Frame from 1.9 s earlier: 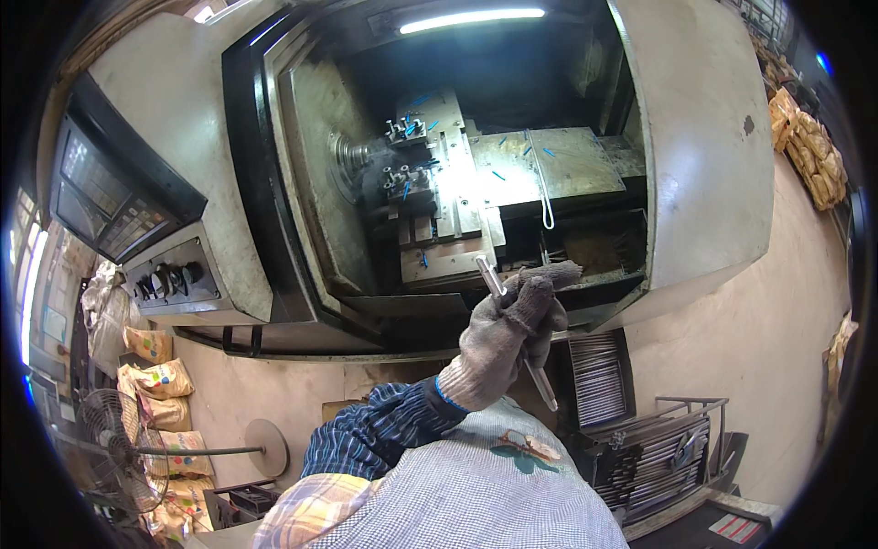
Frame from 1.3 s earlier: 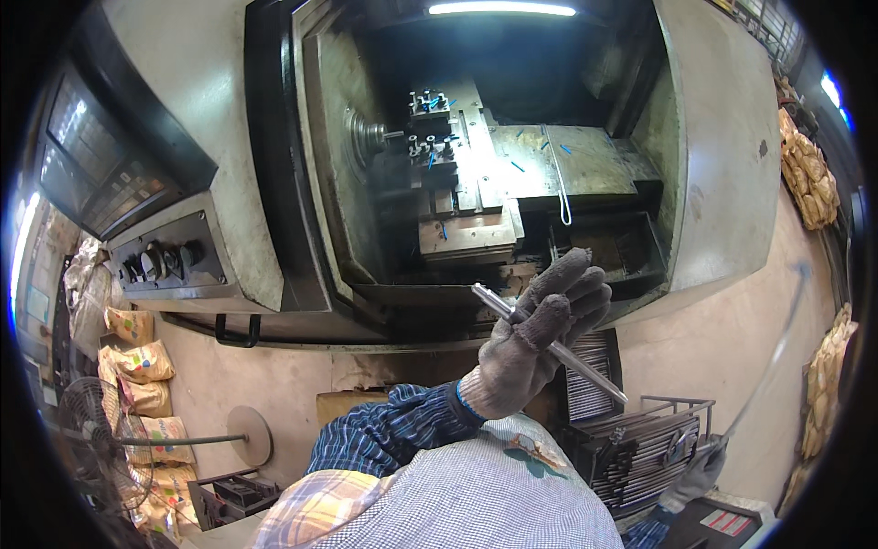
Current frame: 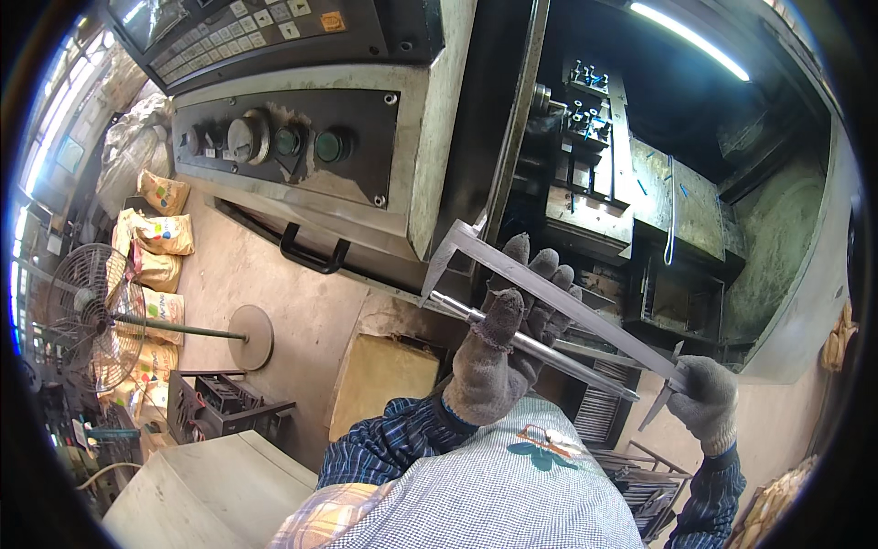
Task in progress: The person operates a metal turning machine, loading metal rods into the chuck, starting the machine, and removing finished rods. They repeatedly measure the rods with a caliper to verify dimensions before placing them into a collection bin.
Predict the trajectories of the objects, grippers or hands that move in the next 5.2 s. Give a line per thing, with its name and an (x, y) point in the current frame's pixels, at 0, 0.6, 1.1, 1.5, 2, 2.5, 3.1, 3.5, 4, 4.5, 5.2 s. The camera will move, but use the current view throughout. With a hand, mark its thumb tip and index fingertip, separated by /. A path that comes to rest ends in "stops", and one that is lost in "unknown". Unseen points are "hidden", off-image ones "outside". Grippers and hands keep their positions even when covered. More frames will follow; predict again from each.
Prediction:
shiny metal rod: (535, 349) (548, 326) (540, 330) (547, 328) (543, 333) (543, 336) (540, 341) (526, 336) (518, 338) (535, 331) (530, 335)
long steel vernier caliper: (565, 305) (566, 289) (585, 295) (583, 297) (586, 302) (595, 304) (591, 304) (580, 300) (578, 303) (554, 291) (565, 295)
left hand: (510, 298)/(521, 243) (487, 261)/(509, 221) (471, 256)/(492, 221) (475, 257)/(498, 222) (478, 259)/(500, 226) (478, 258)/(500, 228) (475, 263)/(496, 230) (464, 258)/(480, 227) (447, 253)/(484, 226) (473, 253)/(498, 236) (459, 253)/(488, 230)
right hand: (670, 392)/(682, 365) (676, 356)/(683, 328) (671, 346)/(679, 323) (666, 347)/(672, 318) (662, 356)/(672, 331) (665, 357)/(672, 328) (665, 364)/(677, 337) (654, 359)/(667, 334) (649, 363)/(664, 340) (658, 362)/(668, 339) (659, 358)/(665, 331)

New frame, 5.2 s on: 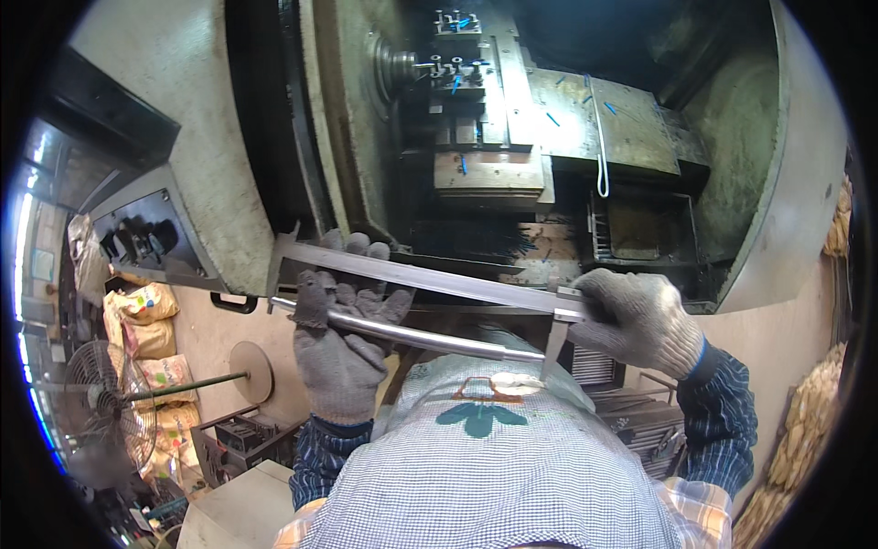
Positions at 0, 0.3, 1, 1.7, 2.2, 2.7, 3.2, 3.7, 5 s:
shiny metal rod: (406, 335) (398, 338) (405, 339) (406, 342) (403, 344) (403, 349) (404, 349) (409, 351) (423, 352)
long steel vernier caliper: (442, 281) (435, 284) (439, 277) (452, 288) (452, 290) (460, 296) stops
left hand: (302, 277)/(335, 241) (301, 280)/(333, 239) (308, 276)/(343, 242) (302, 282)/(333, 242) (299, 284)/(332, 242) (302, 287)/(330, 242) (305, 282)/(333, 243) (303, 284)/(333, 244) (316, 301)/(350, 271)
right hand: (581, 328)/(584, 295) (564, 330)/(578, 295) (574, 328)/(585, 298) (570, 336)/(583, 299) (570, 340)/(589, 309) (575, 346)/(593, 317) (578, 352)/(596, 320) (583, 350)/(601, 316) (592, 344)/(608, 312)

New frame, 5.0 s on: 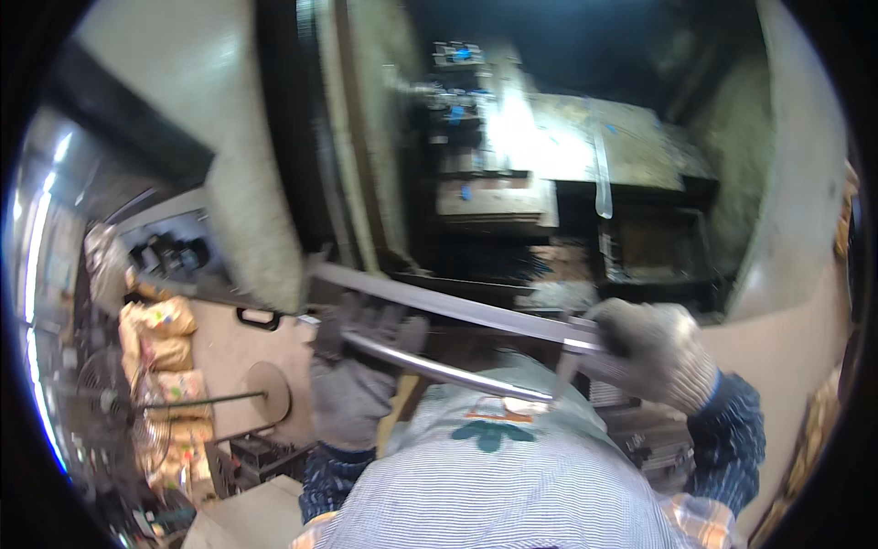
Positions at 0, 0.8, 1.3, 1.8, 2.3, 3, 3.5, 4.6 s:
shiny metal rod: (423, 366) (413, 351) (396, 350) (403, 352) (404, 353) (398, 355) (397, 356) (398, 327)
long steel vernier caliper: (462, 310) (450, 296) (435, 300) (445, 303) (447, 304) (446, 309) (446, 310) (494, 302)
left hand: (325, 317)/(357, 291) (324, 304)/(363, 285) (302, 304)/(332, 274) (297, 304)/(332, 277) (300, 303)/(334, 275) (302, 305)/(335, 274) (300, 310)/(335, 281) (333, 289)/(366, 261)
right hand: (585, 361)/(601, 329) (577, 351)/(595, 319) (559, 343)/(567, 315) (559, 350)/(576, 319) (561, 351)/(581, 321) (553, 359)/(576, 330) (551, 361)/(574, 332) (601, 348)/(607, 315)

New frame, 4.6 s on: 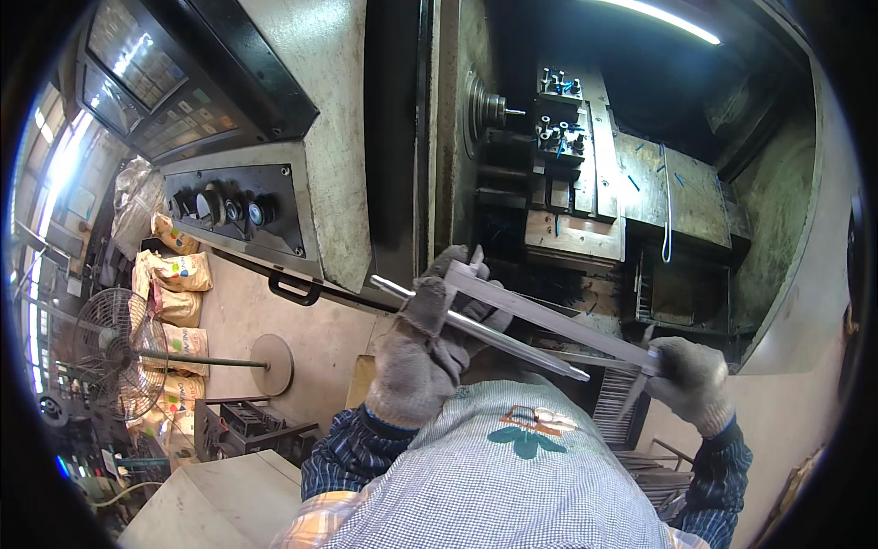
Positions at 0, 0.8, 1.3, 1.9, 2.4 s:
shiny metal rod: (481, 332) (492, 345) stops
long steel vernier caliper: (557, 323) (536, 321) stops
left hand: (427, 283)/(455, 261) (443, 301)/(455, 267) (419, 296)/(436, 269) (430, 301)/(447, 286) (419, 300)/(434, 273)
right hand: (646, 379)/(656, 350) (635, 409)/(634, 339) (636, 402)/(646, 328) (630, 398)/(645, 328) (627, 391)/(641, 327)

